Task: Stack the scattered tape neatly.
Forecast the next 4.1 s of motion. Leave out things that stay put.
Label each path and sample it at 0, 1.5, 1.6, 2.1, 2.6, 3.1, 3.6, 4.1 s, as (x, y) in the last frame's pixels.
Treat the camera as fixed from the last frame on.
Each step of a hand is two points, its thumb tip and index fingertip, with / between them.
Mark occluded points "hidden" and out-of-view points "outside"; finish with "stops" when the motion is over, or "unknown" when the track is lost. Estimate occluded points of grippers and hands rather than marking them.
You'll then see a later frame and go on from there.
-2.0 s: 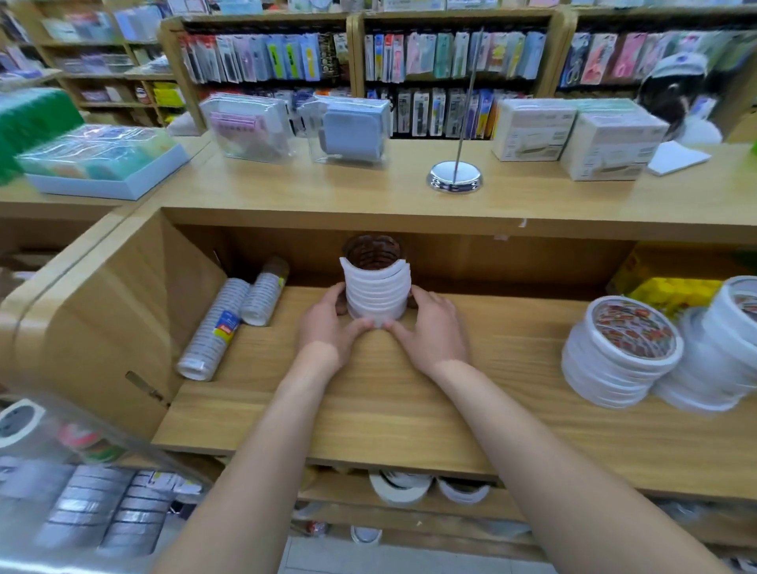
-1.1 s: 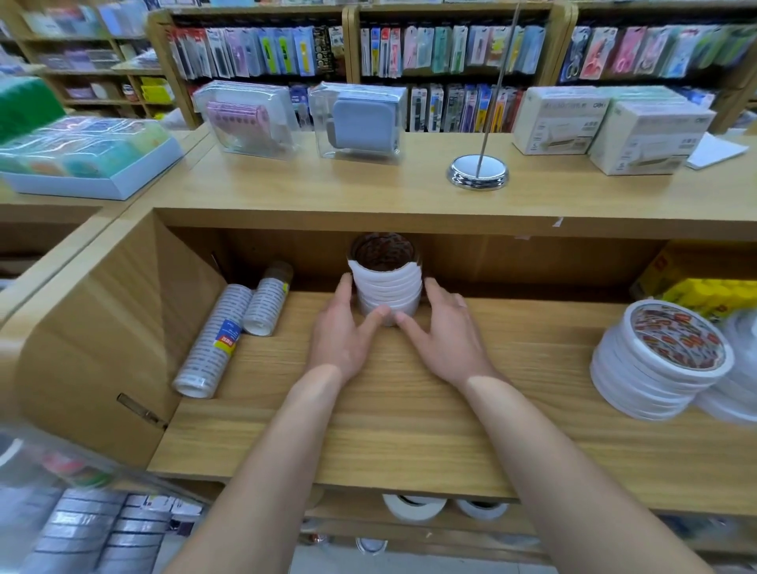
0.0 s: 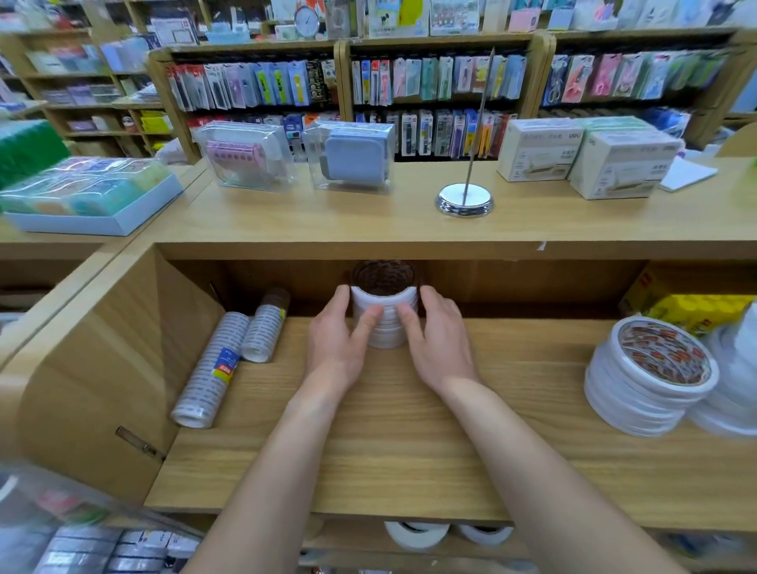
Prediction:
short stack of white tape rolls: (648, 375) (461, 305) (461, 305) (464, 304) stops
left hand: (378, 304)/(358, 314) (463, 352)/(425, 307) (459, 350)/(424, 304) (456, 342)/(424, 304) (459, 323)/(433, 300) (460, 319)/(429, 295) (458, 314)/(431, 298) (664, 416)/(631, 366)
right hand: (402, 305)/(411, 312) (473, 342)/(494, 312) (472, 342)/(493, 311) (478, 337)/(504, 303) (476, 326)/(496, 309) (478, 322)/(499, 303) (476, 320)/(498, 309) outside

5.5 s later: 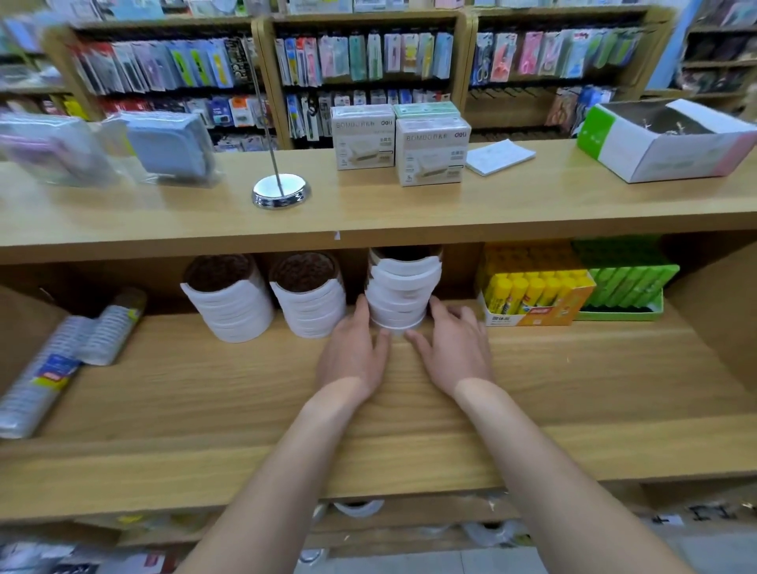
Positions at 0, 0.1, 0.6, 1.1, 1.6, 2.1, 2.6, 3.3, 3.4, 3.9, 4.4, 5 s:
long sleeve of small tape rolls: (45, 375) (45, 375) (45, 375) (45, 375) (45, 375) (45, 375) (45, 375) (45, 375) (45, 375) (48, 363) (73, 363) (67, 382)
short sleeve of small tape rolls: (114, 328) (114, 328) (114, 328) (114, 328) (114, 328) (114, 328) (114, 328) (114, 328) (114, 328) (115, 331) (142, 355) (155, 338)
left hand: (387, 323)/(364, 285) (386, 319)/(363, 285) (388, 317)/(362, 288) (386, 298)/(365, 279) (392, 289)/(376, 287) (394, 277)/(380, 285) (387, 293)/(360, 268) (61, 486)/(39, 448) (36, 483)/outside (45, 433)/(12, 399) (77, 394)/(44, 387) (53, 421)/(48, 413)
right hand: (409, 324)/(432, 291) (407, 323)/(432, 293) (409, 324)/(436, 288) (414, 299)/(439, 274) (417, 293)/(441, 286) (421, 276)/(440, 268) (431, 292)/(459, 270) (127, 423)/(140, 376) (101, 398)/(106, 347) (71, 369)/(91, 329) (118, 384)/(151, 358) (138, 379)/(163, 334)

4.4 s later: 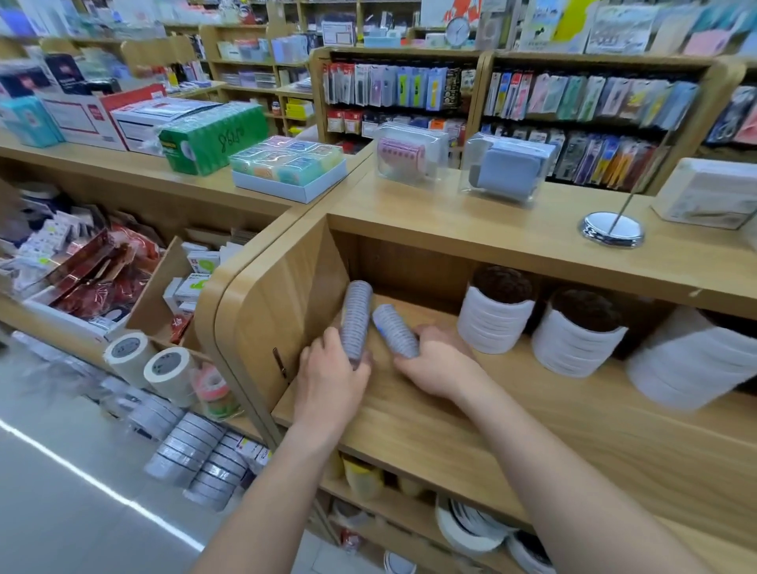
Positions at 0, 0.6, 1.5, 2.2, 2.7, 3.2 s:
long sleeve of small tape rolls: (355, 322) (358, 338) (389, 328) (374, 310) (371, 278) (361, 263)
short sleeve of small tape rolls: (396, 333) (421, 324) (469, 367) (414, 343) (402, 289) (385, 277)
left hand: (366, 350)/(341, 335) (361, 368)/(350, 358) (409, 380)/(376, 335) (392, 357)/(369, 321) (379, 325)/(369, 309) (367, 314)/(360, 282)
right hand: (393, 353)/(409, 339) (418, 356)/(441, 324) (483, 383)/(498, 346) (412, 369)/(423, 344) (400, 308)/(416, 297) (383, 324)/(400, 285)

